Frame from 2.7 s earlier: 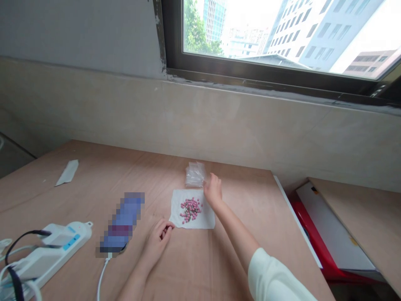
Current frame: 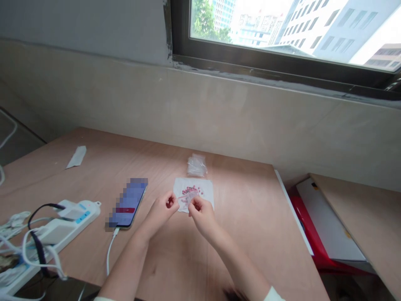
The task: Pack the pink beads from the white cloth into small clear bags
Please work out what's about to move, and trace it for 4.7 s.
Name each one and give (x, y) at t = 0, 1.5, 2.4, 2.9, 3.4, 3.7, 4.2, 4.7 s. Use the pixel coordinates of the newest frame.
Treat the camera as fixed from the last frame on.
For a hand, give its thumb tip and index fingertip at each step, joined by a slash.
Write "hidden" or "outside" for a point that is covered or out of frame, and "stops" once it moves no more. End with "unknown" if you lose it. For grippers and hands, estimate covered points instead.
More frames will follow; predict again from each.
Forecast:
small clear zip bag: (187, 200) (179, 198) (180, 202) (182, 202) (178, 203) (179, 201) (176, 201) (179, 197)
left hand: (178, 202)/(176, 205) (182, 205)/(181, 190) (183, 211)/(183, 196) (186, 210)/(186, 195) (181, 211)/(181, 197) (184, 208)/(183, 194) (180, 208)/(178, 195) (183, 202)/(182, 190)
right hand: (191, 206)/(192, 212) (202, 196)/(201, 197) (206, 207)/(201, 200) (193, 200)/(192, 200) (196, 205)/(194, 205) (200, 200)/(197, 199) (199, 188)/(196, 189) (195, 188)/(193, 188)

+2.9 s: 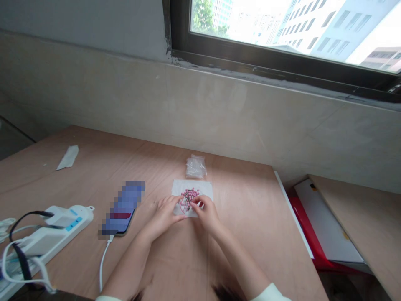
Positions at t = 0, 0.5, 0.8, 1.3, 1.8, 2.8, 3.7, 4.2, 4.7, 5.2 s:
small clear zip bag: (180, 206) (177, 207) (178, 205) (174, 205) (178, 201) stops
left hand: (185, 215)/(184, 198) (180, 216)/(179, 200) (183, 213)/(182, 198) (178, 213)/(177, 199) (182, 206)/(181, 193) stops
right hand: (192, 203)/(192, 204) (195, 209)/(193, 209) (199, 204)/(196, 202) (198, 191)/(196, 192) (194, 191)/(192, 191) (183, 192)/(185, 189) (186, 190)/(186, 189) (192, 187)/(193, 186) (191, 190)/(192, 191) (193, 193)/(191, 193)

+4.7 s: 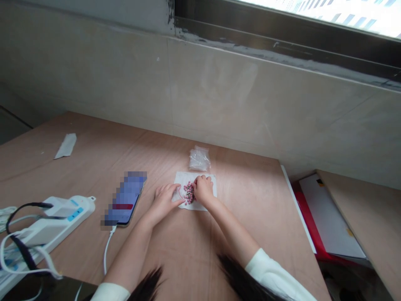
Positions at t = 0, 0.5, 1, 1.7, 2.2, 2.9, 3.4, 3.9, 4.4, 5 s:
small clear zip bag: (179, 195) (179, 192) (178, 196) (181, 193) (178, 196) (185, 203) (189, 200) (191, 207) (197, 202) (242, 203)
left hand: (184, 199)/(181, 187) (184, 197)/(181, 184) (183, 200)/(181, 188) (185, 197)/(183, 185) (183, 201)/(181, 187) (182, 191)/(183, 190) (182, 188)/(182, 188) (190, 195)/(190, 200) (186, 192)/(189, 194) (172, 199)/(174, 200)
right hand: (194, 183)/(195, 184) (197, 186)/(194, 186) (199, 188)/(197, 189) (191, 186)/(193, 184) (197, 186)/(196, 188) (194, 191)/(196, 189) (196, 190)/(200, 191) (193, 195)/(194, 197) (196, 204)/(196, 209) (216, 173)/(216, 160)

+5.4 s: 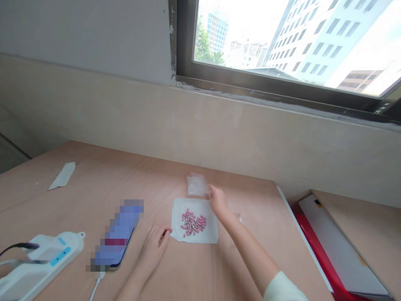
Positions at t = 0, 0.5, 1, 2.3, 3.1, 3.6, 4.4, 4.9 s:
small clear zip bag: (199, 185) (199, 221) (192, 227) (184, 226) (185, 225) (181, 226) (181, 228) (183, 224)
left hand: (170, 233)/(172, 234) (189, 222)/(191, 223) (193, 234)/(187, 240) (188, 236)/(189, 214) (190, 234)/(189, 215) (186, 233)/(183, 215) (187, 236)/(184, 218) (189, 233)/(186, 217)
right hand: (213, 196)/(205, 189) (206, 221)/(204, 219) (190, 229)/(193, 235) (202, 219)/(199, 221) (200, 219)/(201, 223) (201, 216)/(201, 217) (199, 236)/(197, 238) (200, 230)/(199, 227)

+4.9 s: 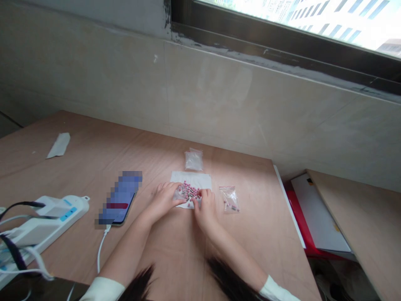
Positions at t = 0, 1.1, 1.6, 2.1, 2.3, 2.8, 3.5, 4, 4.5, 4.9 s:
right hand: (195, 198)/(195, 195) (202, 237)/(202, 242) (201, 188)/(201, 190) (198, 188)/(198, 191) (190, 188)/(192, 187) (196, 187)/(196, 189) (196, 193)/(195, 195) (192, 196)/(192, 197) (190, 194)/(190, 193) (190, 190)/(191, 189)

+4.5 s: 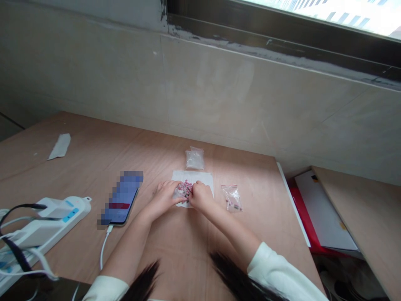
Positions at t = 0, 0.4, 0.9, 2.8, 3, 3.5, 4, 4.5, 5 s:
right hand: (192, 193)/(192, 193) (192, 190)/(192, 188) (195, 199)/(193, 202) (187, 268)/(187, 271) (200, 213)/(197, 208) (202, 203)/(199, 205) (190, 204)/(190, 201) outside outside

